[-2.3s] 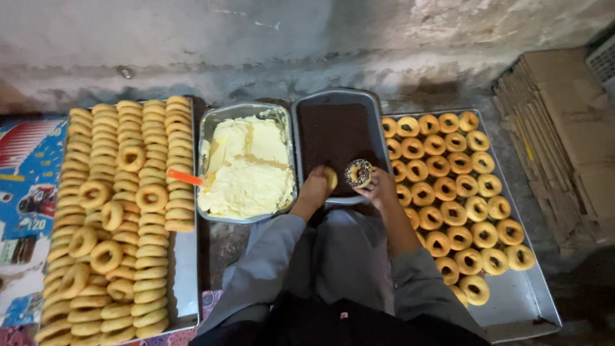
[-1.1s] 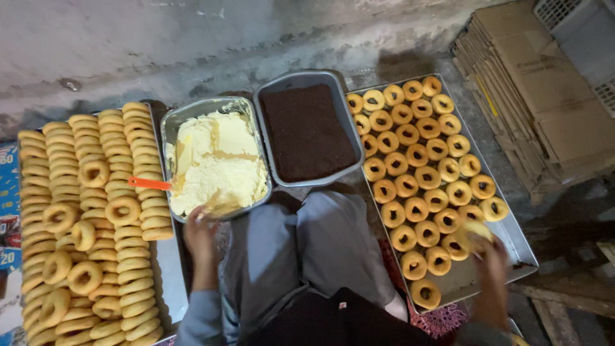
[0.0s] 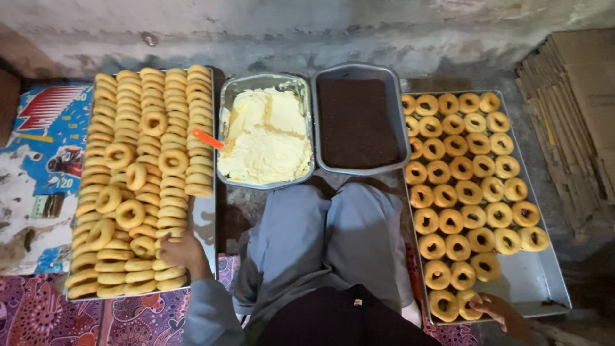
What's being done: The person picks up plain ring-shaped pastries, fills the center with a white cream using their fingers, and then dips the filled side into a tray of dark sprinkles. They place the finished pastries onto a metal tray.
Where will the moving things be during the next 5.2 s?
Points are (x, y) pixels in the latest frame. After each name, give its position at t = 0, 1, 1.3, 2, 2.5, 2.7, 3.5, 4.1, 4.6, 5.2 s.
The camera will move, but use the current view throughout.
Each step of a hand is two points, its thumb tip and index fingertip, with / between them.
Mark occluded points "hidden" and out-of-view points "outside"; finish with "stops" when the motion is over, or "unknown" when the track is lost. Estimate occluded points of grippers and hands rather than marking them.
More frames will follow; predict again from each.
ring-shaped pastry: hidden (251, 229) (296, 201) (262, 179) (258, 188) (268, 172) (260, 183) (259, 184) (333, 148) (378, 151)
ring-shaped pastry: hidden (253, 237) (281, 231) (257, 199) (258, 201) (265, 197) (252, 197) (258, 197) (304, 190) (348, 154)
left hand: (187, 230)/(167, 236) (249, 235)/(240, 229) (281, 228)/(267, 224) (239, 197)/(254, 187) (241, 196)/(257, 185) (250, 195)/(259, 185) (236, 196)/(250, 183) (248, 200)/(256, 188) (291, 191)/(301, 183) (349, 158)/(345, 155)
right hand: (457, 298)/(456, 290) (310, 227)/(308, 213) (297, 198)/(301, 187) (266, 195)/(258, 189) (265, 196)/(259, 191) (261, 190)/(258, 182) (262, 199)/(258, 188) (263, 195)/(256, 186) (332, 157)/(330, 149) (394, 150)/(387, 143)

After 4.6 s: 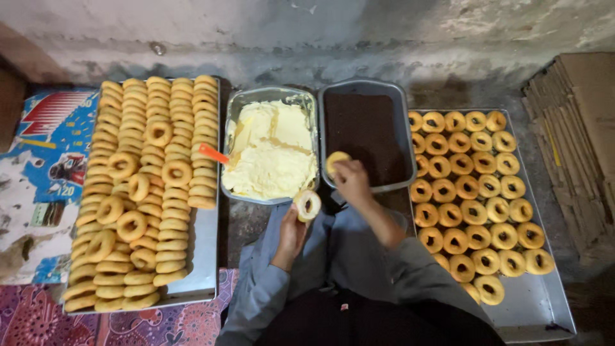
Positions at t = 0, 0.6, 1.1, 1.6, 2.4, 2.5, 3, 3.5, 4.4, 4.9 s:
ring-shaped pastry: (338, 164) (382, 168) (363, 153) (453, 197) (524, 294) (520, 292) (512, 291) stops
ring-shaped pastry: (307, 205) (352, 169) (348, 167) (446, 206) hidden hidden hidden hidden hidden hidden
ring-shaped pastry: hidden hidden hidden hidden hidden hidden hidden (176, 253) (251, 210) (241, 204)
ring-shaped pastry: hidden hidden hidden hidden hidden hidden hidden (180, 262) (258, 230) (243, 215)
left hand: (293, 205)/(304, 197) (353, 173)/(349, 170) (344, 164)/(353, 159) (357, 171)/(346, 158) (220, 240)/(211, 238) (209, 241)/(199, 242) (178, 251)/(143, 271) (181, 252)/(170, 271) (240, 221)/(245, 216) (228, 212)/(243, 200)
right hand: (337, 173)/(335, 165) (399, 167)/(392, 159) (361, 164)/(365, 152) (462, 207)/(458, 202) (525, 287)/(522, 286) (521, 282)/(530, 287) (440, 235)/(456, 226) (316, 228)/(318, 215) (257, 218)/(251, 209) (252, 216)/(242, 209)

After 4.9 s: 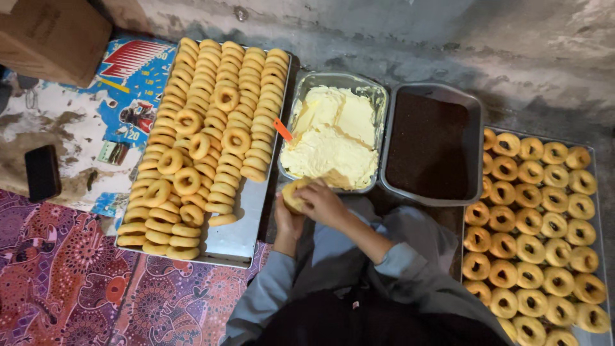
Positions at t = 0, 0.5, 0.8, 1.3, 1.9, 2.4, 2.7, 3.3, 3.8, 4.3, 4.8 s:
ring-shaped pastry: (298, 191) (299, 192) (315, 182) (319, 189) (332, 174) (353, 190) (428, 182) (452, 182) (437, 174) outside outside
ring-shaped pastry: (292, 202) (295, 201) (303, 200) (303, 202) (302, 202) (333, 203) (384, 193) (405, 176) (415, 182) hidden hidden
left hand: (278, 196)/(294, 187) (279, 199)/(296, 189) (287, 200)/(300, 191) (290, 202)/(302, 192) (287, 204)/(298, 194) (322, 202)/(333, 194) (376, 192)/(383, 190) (395, 170)/(402, 171) (411, 175)/(418, 172) (367, 187)/(365, 178) (298, 214)/(299, 205)
right hand: (306, 206)/(299, 197) (307, 202)/(299, 195) (318, 195)/(313, 187) (318, 198)/(313, 189) (330, 180)/(325, 171) (355, 202)/(351, 194) (422, 187)/(423, 179) (450, 187)/(451, 178) (446, 180)/(444, 172) outside outside

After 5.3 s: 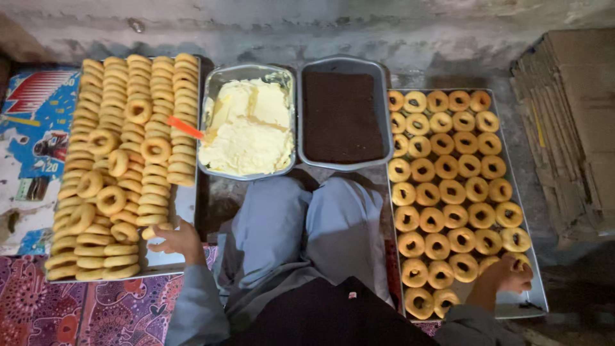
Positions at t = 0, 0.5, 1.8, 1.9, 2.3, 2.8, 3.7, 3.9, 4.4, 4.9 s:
ring-shaped pastry: hidden hidden (283, 189) (284, 186) (228, 198) (217, 162) (243, 154) (224, 181) (244, 153) (235, 184)
ring-shaped pastry: hidden hidden (246, 229) (246, 219) (220, 209) (212, 185) (224, 188) (218, 187) (234, 192) (228, 190)
left hand: (177, 216)/(143, 224) (158, 207)/(135, 218) (250, 230)/(235, 191) (248, 220)/(234, 194) (209, 200)/(217, 196) (199, 188)/(212, 178) (213, 190)/(225, 179) (209, 189)/(226, 177) (223, 193)/(236, 184) (222, 194)/(233, 183)
right hand: (520, 248)/(534, 263) (422, 204)/(435, 201) (295, 177)/(286, 171) (296, 174)/(286, 168) (234, 212)/(227, 199) (219, 174)/(215, 164) (238, 166)/(236, 159) (233, 195)/(226, 188) (245, 166)/(240, 157) (244, 196)/(235, 188)

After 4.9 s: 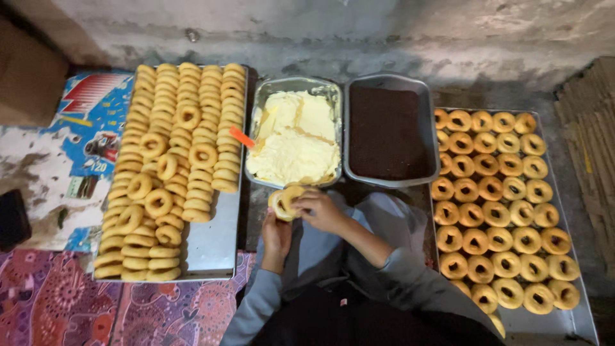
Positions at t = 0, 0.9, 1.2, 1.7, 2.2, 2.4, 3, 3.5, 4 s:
ring-shaped pastry: (290, 201) (406, 166) (402, 162) (403, 155) (481, 237) (512, 279) (488, 281) (427, 248) (395, 236)
ring-shaped pastry: (280, 206) (376, 161) (372, 163) (366, 158) (416, 200) (440, 235) (463, 269) (456, 267) (456, 267)
left hand: (270, 208)/(281, 198) (375, 164)/(373, 159) (359, 162)/(366, 160) (361, 160)/(361, 162) (401, 198)/(410, 198) (424, 229)/(433, 232) (453, 259)/(456, 257) (313, 211)/(294, 194) (294, 213)/(272, 196)
right hand: (299, 213)/(291, 205) (424, 166)/(417, 159) (420, 161)/(414, 153) (411, 159)/(411, 151) (498, 246)/(489, 233) (528, 297)/(520, 280) (508, 296)/(496, 279) (444, 257)/(433, 241) (413, 245)/(402, 228)

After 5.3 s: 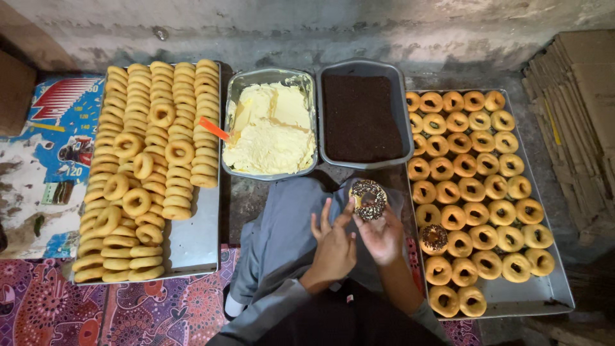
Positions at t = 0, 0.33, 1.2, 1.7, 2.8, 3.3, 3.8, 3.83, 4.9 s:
ring-shaped pastry: (367, 199) (366, 190) (378, 136) (464, 223) (432, 231) (468, 245) (520, 296) (517, 296) (492, 295)
ring-shaped pastry: (433, 238) (433, 238) (433, 238) (433, 238) hidden (459, 253) hidden hidden hidden
left hand: (352, 236)/(348, 205) (345, 233)/(343, 208) (319, 211)/(310, 195) (317, 210)/(308, 193) (322, 211)/(316, 198) (323, 213)/(314, 195) (312, 213)/(308, 199) (307, 212)/(302, 199) (191, 199)/(164, 197)
right hand: (383, 209)/(375, 195) (383, 201)/(375, 186) (391, 145)/(384, 137) (470, 231)/(473, 223) (428, 230)/(444, 237) (464, 247)/(465, 247) (509, 291)/(526, 293) (506, 291)/(520, 290) (380, 217)/(381, 213)

